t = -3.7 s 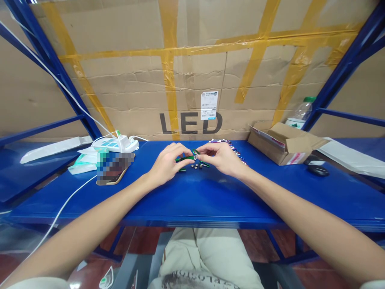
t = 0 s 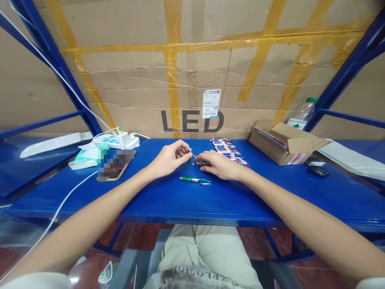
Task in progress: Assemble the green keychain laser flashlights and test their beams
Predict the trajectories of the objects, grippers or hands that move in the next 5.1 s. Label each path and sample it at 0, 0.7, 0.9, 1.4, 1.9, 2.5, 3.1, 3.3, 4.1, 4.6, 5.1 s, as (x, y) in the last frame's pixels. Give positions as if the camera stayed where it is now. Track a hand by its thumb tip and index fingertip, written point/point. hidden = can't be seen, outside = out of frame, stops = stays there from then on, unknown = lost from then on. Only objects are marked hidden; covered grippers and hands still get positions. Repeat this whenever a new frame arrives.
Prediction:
green keychain laser flashlight: (188, 153) (188, 154) (188, 153) (186, 151) (189, 154) (188, 152) (187, 151) (187, 151) (187, 153) (191, 158) (192, 160)
left hand: (194, 155)/(189, 153) (194, 156)/(190, 154) (194, 156)/(189, 154) (192, 154)/(188, 152) (194, 158)/(190, 155) (193, 156)/(189, 153) (192, 154)/(187, 151) (192, 154)/(187, 151) (192, 156)/(188, 155) (196, 162)/(192, 159) (198, 166)/(196, 163)
right hand: (201, 168)/(195, 164) (205, 171)/(197, 167) (204, 171)/(197, 166) (200, 164)/(192, 161) (201, 164)/(196, 164) (201, 164)/(195, 160) (195, 165)/(192, 164) (195, 165)/(190, 164) (198, 168)/(191, 163) (201, 158)/(194, 143) (198, 157)/(193, 140)

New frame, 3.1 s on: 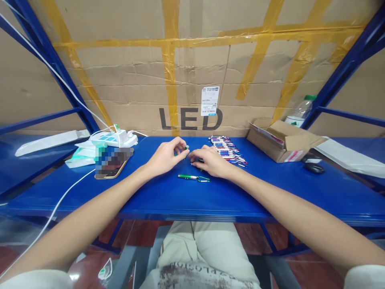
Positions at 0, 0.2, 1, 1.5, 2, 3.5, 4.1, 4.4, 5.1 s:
green keychain laser flashlight: (185, 149) (185, 148) (185, 151) (189, 156) stops
left hand: (190, 152)/(186, 149) (190, 151)/(186, 149) (191, 154)/(186, 153) (195, 160)/(190, 156) (196, 164)/(194, 161) (193, 160)/(192, 156) (191, 160)/(192, 156) (191, 161)/(193, 159) (192, 161)/(194, 159)
right hand: (193, 163)/(190, 162) (193, 163)/(189, 162) (196, 166)/(190, 161) (200, 156)/(192, 141) (196, 155)/(191, 138) (204, 163)/(197, 156) (202, 164)/(196, 157) (198, 157)/(194, 147) (196, 157)/(188, 147)

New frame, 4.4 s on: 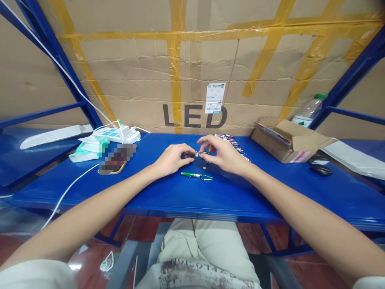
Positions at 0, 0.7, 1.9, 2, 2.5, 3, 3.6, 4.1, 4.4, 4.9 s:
right hand: (201, 154)/(197, 145) (199, 155)/(192, 145) (208, 167)/(198, 159) (208, 168)/(198, 161) (203, 155)/(197, 144) (201, 154)/(195, 143) (210, 160)/(202, 157) (203, 150)/(198, 144) stops

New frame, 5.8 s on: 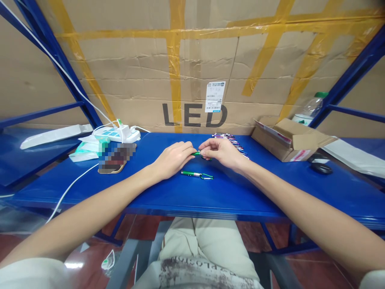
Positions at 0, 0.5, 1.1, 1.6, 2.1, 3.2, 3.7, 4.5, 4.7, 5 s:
right hand: (199, 155)/(200, 151) (198, 153)/(201, 149) (200, 151)/(205, 149) (197, 152)/(204, 148) (198, 148)/(203, 146) (198, 148)/(202, 144) (200, 149)/(202, 144) (199, 151)/(203, 147) (199, 150)/(203, 146) (205, 147)/(206, 150)

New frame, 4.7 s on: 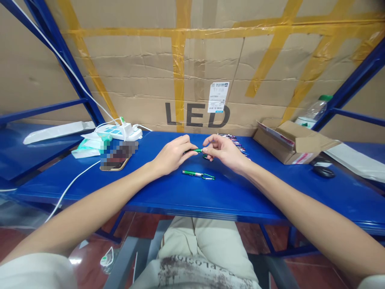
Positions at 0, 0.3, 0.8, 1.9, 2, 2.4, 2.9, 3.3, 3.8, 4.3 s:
green keychain laser flashlight: (197, 150) (198, 152) (198, 163) (196, 150) (196, 150) (197, 150) (196, 147) (194, 148) stops
green flashlight end cap with carabiner: (208, 157) (208, 157) (208, 157) (203, 152) (204, 152) (203, 152) (202, 151) stops
left hand: (197, 153)/(198, 150) (198, 154)/(199, 153) (199, 165)/(200, 164) (197, 151)/(195, 150) (197, 151)/(196, 150) (197, 151)/(196, 149) (196, 149)/(195, 146) (194, 150)/(194, 147) (195, 153)/(193, 149) (197, 155)/(194, 152)
right hand: (201, 150)/(205, 146) (207, 147)/(208, 150) (208, 158)/(209, 161) (205, 152)/(204, 158) (204, 152)/(203, 159) (203, 151)/(203, 158) (200, 153)/(204, 154) (201, 153)/(197, 148) stops

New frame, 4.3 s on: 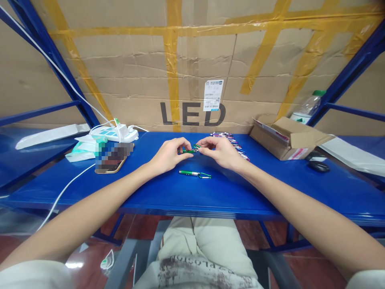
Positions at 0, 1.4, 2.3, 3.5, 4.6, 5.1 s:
green keychain laser flashlight: (191, 150) (192, 144) (192, 146) (195, 168) stops
green flashlight end cap with carabiner: (197, 148) (197, 144) (198, 148) (204, 169) stops
left hand: (193, 155)/(190, 151) (190, 147)/(190, 144) (189, 146)/(191, 147) (193, 170)/(192, 167) (182, 153)/(183, 152) (186, 149)/(183, 146)
right hand: (197, 149)/(196, 149) (199, 148)/(196, 146) (201, 150)/(199, 152) (204, 173)/(205, 170) (201, 155)/(192, 152) (202, 157)/(194, 157)

